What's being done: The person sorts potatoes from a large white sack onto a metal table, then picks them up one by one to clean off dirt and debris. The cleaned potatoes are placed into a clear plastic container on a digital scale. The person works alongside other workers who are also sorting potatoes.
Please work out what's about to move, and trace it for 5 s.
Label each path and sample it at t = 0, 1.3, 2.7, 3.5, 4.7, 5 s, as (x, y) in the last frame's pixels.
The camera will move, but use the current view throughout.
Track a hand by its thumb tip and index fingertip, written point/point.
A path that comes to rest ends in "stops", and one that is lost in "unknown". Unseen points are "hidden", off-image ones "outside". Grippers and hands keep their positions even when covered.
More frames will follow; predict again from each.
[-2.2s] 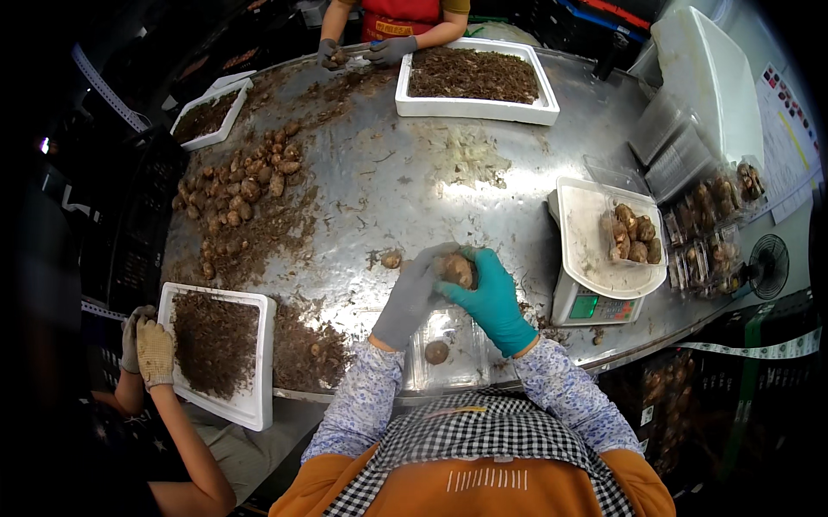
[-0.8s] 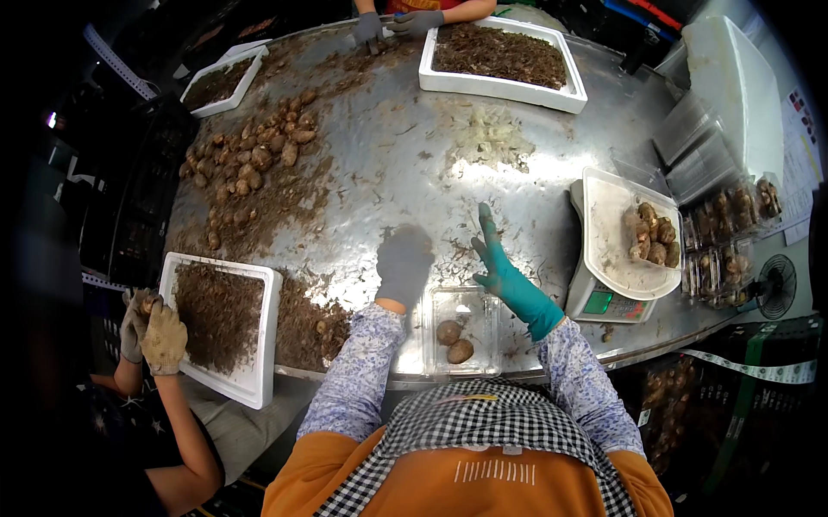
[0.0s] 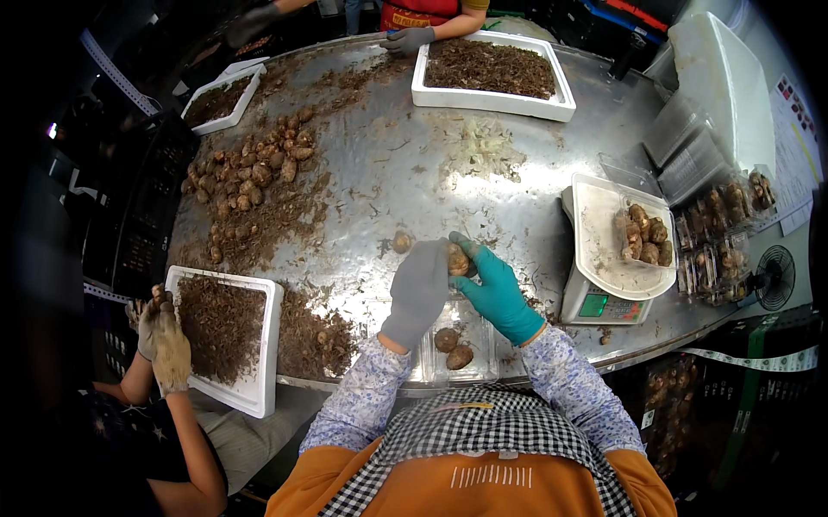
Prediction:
small round potato: (457, 260) (462, 258) (446, 315) stops
small pale-tipped potato: (402, 242) (402, 242) (457, 244) (476, 238) (451, 240) (468, 264)
left hand: (444, 263)/(444, 241) (451, 251)/(457, 245) (455, 243)/(460, 235) (435, 228)/(431, 209) (437, 241)/(459, 229) (450, 257)/(462, 247)
right hand: (453, 281)/(456, 235) (461, 282)/(465, 239) (459, 262)/(458, 221) (482, 234)/(461, 230) (490, 248)/(487, 237) (463, 276)/(463, 243)

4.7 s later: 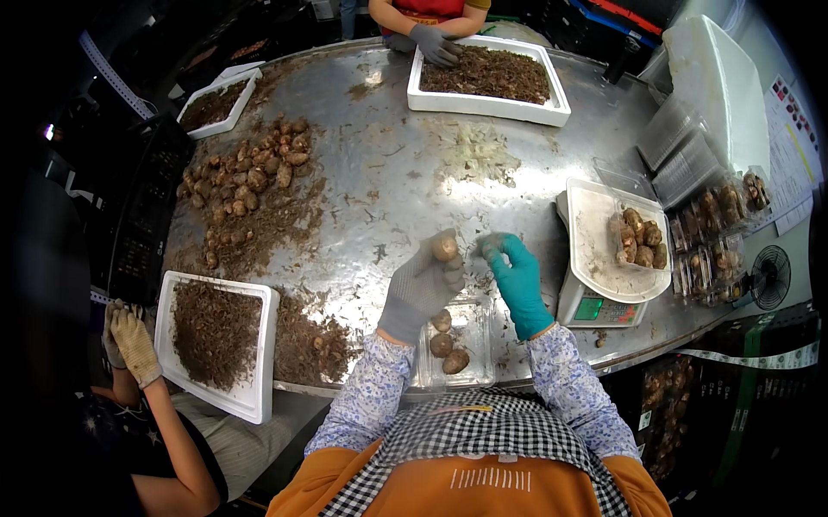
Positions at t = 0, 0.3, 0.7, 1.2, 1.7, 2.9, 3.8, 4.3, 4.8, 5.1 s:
small pale-tipped potato: (445, 246) (463, 268) (458, 318) stops
elongated brown potato: hidden hidden hidden hidden (306, 182) (437, 239) (440, 219) (440, 219) (440, 247) (439, 236)
left hand: (431, 246)/(453, 234) (445, 262)/(457, 252) (366, 237)/(367, 242) (282, 174)/(269, 173) (317, 185)/(312, 175) (425, 214)/(436, 235) (424, 214)/(424, 213) (402, 207)/(399, 199) (437, 232)/(430, 233) (407, 218)/(410, 211)
right hand: (484, 252)/(481, 242) (458, 281)/(458, 248) (463, 331)/(451, 256) (474, 249)/(455, 257) (439, 241)/(429, 238) (429, 255)/(439, 236) (430, 220)/(441, 218) (432, 227)/(437, 212) (431, 261)/(436, 244) (432, 250)/(438, 231)

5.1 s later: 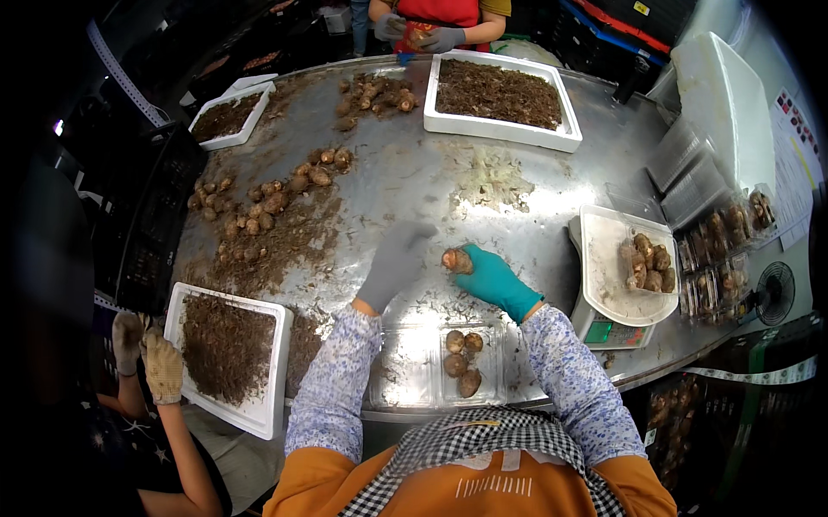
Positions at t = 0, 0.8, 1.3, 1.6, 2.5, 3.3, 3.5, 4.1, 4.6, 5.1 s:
elongated brown potato: (457, 261) (460, 262) (461, 260) (447, 249) (461, 270) (466, 262) (459, 265) (467, 274) (485, 349) (483, 359)
left hand: (426, 243)/(429, 235) (459, 258)/(454, 257) (449, 249)/(451, 244) (427, 247)/(437, 242) (446, 260)/(446, 253) (463, 260)/(460, 246) (454, 264)/(454, 246) (456, 267)/(458, 257) (393, 251)/(379, 229) (338, 195)/(315, 177)
right hand: (450, 275)/(456, 256) (460, 271)/(460, 250) (463, 269)/(457, 240) (461, 261)/(464, 242) (474, 272)/(454, 256) (464, 277)/(470, 246) (470, 271)/(471, 251) (467, 290)/(466, 252) (493, 340)/(491, 336) (463, 325)/(463, 262)

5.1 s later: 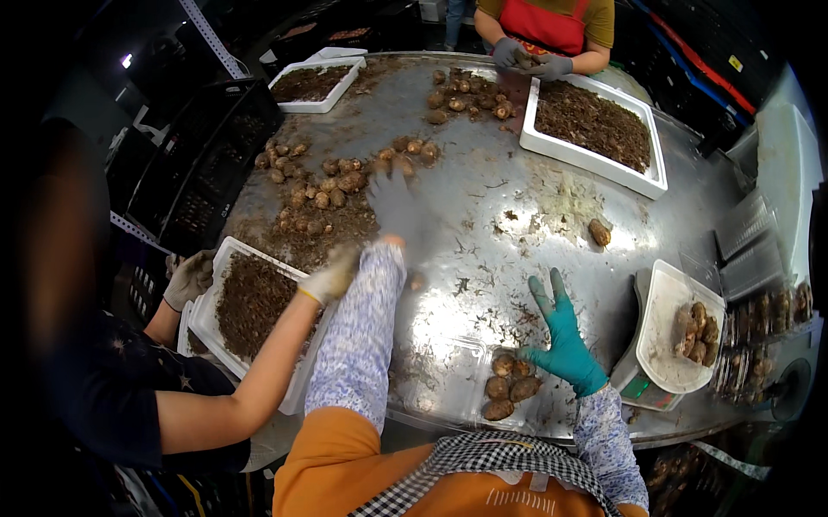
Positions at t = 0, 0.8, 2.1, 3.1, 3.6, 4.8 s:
large brown potato: hidden (454, 210) (536, 287) (537, 301) (540, 304) (540, 283)
left hand: (416, 190)/(396, 166) (457, 225)/(447, 197) (523, 262)/(526, 270) (533, 278)/(535, 273) (541, 302)/(530, 300) (534, 281)/(542, 274)
right hand: (517, 353)/(534, 292) (519, 271)/(517, 248) (520, 302)/(531, 274) (515, 319)/(515, 285) (521, 319)/(524, 286) (536, 303)/(540, 253)

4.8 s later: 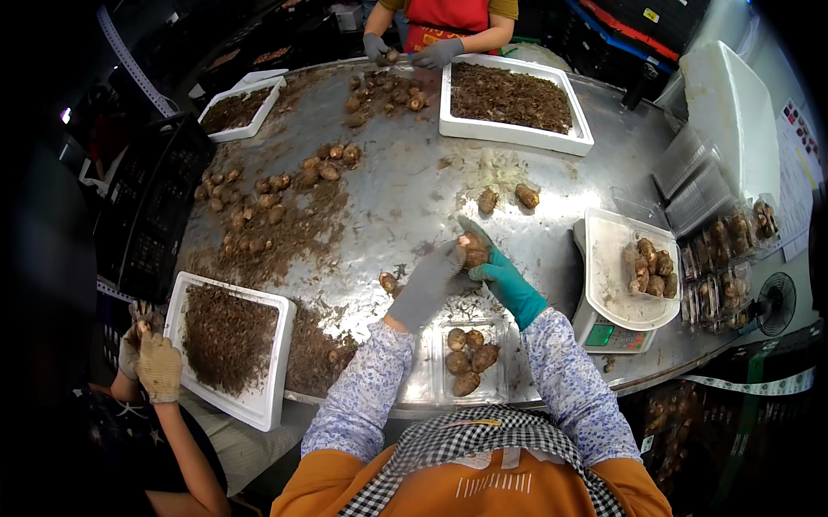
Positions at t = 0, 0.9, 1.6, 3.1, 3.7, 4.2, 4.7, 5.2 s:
large brown potato: (472, 251) (447, 252) (452, 268) (443, 268) (440, 281) (440, 278) (439, 278) (432, 284)
left hand: (462, 248)/(472, 242) (429, 251)/(452, 238) (457, 284)/(450, 248) (447, 285)/(440, 245) (455, 304)/(439, 250) (452, 305)/(434, 247) (443, 292)/(433, 257) (441, 303)/(423, 266)
right hand: (473, 271)/(468, 224) (464, 253)/(472, 248) (480, 245)/(480, 248) (467, 264)/(474, 260) (475, 239)/(486, 248) (465, 259)/(465, 243) (452, 284)/(448, 260) (454, 273)/(458, 263)

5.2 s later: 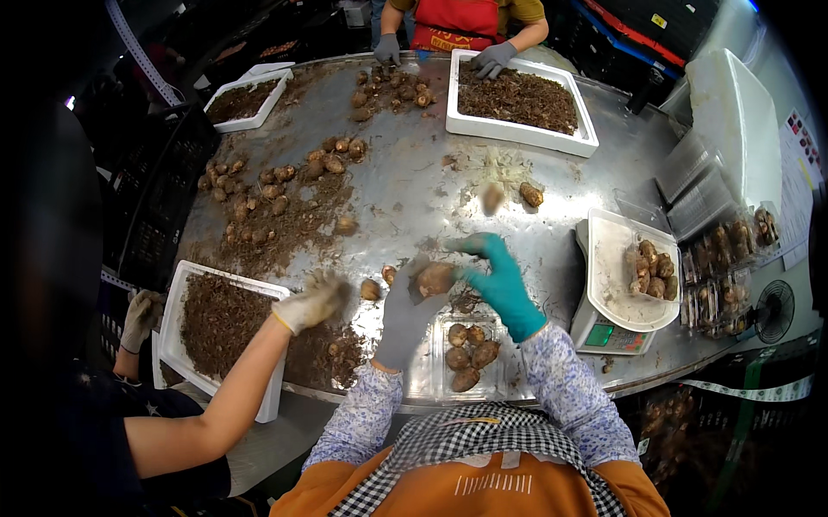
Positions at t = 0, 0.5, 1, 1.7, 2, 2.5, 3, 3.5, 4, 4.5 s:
large brown potato: (435, 278) (442, 295) (443, 318) (489, 379) stops
round light-brown potato: (370, 290) (370, 290) (370, 290) (398, 296) (398, 280) (426, 276) (447, 276) (461, 279) (455, 280) (456, 300)
small brown potato: hidden (416, 293) (416, 293) (418, 289) (433, 271) (445, 279) (460, 288) (477, 299) (479, 291) hidden
left hand: (444, 298)/(426, 260) (445, 299)/(454, 281) (447, 324)/(454, 314) (405, 299)/(392, 288) (391, 281)/(400, 268) (401, 269)/(427, 257) (450, 290)/(437, 257) (450, 291)/(450, 275) (441, 282)/(445, 269) (435, 288)/(439, 284)
right hand: (457, 267)/(462, 258) (452, 280)/(465, 281) (475, 284)/(479, 276) (427, 297)/(413, 278) (435, 286)/(426, 258) (462, 267)/(465, 269) (469, 273)/(451, 271) (473, 273)/(445, 267) (461, 298)/(454, 256) (457, 310)/(453, 289)

